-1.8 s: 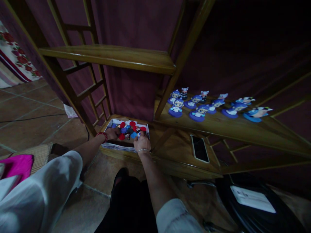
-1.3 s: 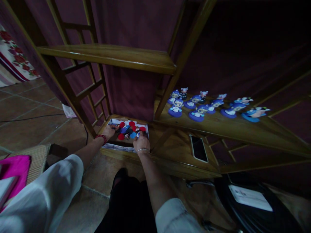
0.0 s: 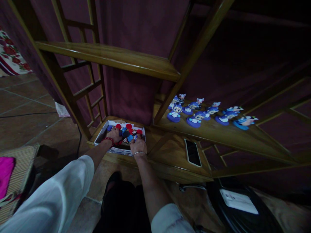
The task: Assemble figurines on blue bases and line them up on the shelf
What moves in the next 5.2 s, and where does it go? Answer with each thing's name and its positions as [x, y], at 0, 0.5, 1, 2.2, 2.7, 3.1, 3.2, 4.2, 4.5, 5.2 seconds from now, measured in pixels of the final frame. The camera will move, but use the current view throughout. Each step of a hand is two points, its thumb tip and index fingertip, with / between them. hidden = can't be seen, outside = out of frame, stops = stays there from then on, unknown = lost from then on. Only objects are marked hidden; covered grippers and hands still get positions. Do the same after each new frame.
small white and purple figurine: [136, 137] [136, 137] [138, 136] [148, 171] [173, 217] hidden hidden hidden hidden hidden
round blue base: hidden hidden hidden [138, 177] [152, 218] outside hidden hidden hidden hidden
left hand: [122, 137]/[119, 131] [123, 139]/[121, 134] [131, 142]/[130, 137] [140, 182]/[140, 173] [146, 225]/[151, 206] unknown
right hand: [134, 140]/[137, 136] [136, 139]/[138, 132] [137, 137]/[139, 131] [147, 175]/[149, 164] [175, 231]/[177, 200] unknown

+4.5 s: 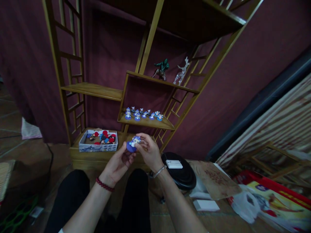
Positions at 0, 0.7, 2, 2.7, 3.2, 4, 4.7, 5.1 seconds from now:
small white and purple figurine: [136, 140] [139, 145] [140, 141] [139, 144] [138, 148] [138, 153] [138, 150] [142, 153]
round blue base: [131, 148] [135, 152] [135, 147] [136, 150] [136, 155] [136, 161] [136, 158] [139, 159]
left hand: [126, 145]/[132, 147] [133, 146]/[138, 150] [130, 144]/[137, 144] [132, 145]/[138, 147] [132, 150]/[136, 152] [133, 155]/[137, 157] [131, 152]/[137, 154] [135, 153]/[141, 155]
right hand: [136, 146]/[137, 137] [141, 149]/[140, 142] [140, 143]/[137, 136] [140, 145]/[135, 140] [140, 151]/[131, 145] [139, 154]/[130, 151] [139, 153]/[132, 147] [143, 154]/[135, 149]

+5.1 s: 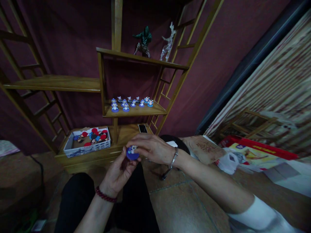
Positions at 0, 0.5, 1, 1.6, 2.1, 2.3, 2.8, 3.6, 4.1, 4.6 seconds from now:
small white and purple figurine: [133, 150] [129, 145] [132, 143] [133, 149] [137, 137] [141, 133] [149, 134] [143, 134] [140, 133] [139, 136]
round blue base: [133, 155] [129, 153] [130, 152] [132, 155] [135, 146] [137, 140] [140, 138] [136, 141] [135, 140] [136, 143]
left hand: [127, 149]/[134, 151] [123, 148]/[130, 150] [125, 146]/[132, 146] [126, 149]/[133, 151] [130, 141]/[136, 143] [133, 136]/[138, 137] [137, 135]/[142, 137] [131, 141]/[136, 138] [130, 142]/[134, 138] [132, 144]/[135, 139]
right hand: [135, 151]/[125, 147] [131, 149]/[122, 142] [133, 149]/[126, 141] [133, 153]/[127, 149] [137, 144]/[133, 135] [141, 142]/[137, 131] [143, 142]/[138, 132] [140, 140]/[136, 132] [138, 137]/[134, 129] [140, 139]/[132, 130]

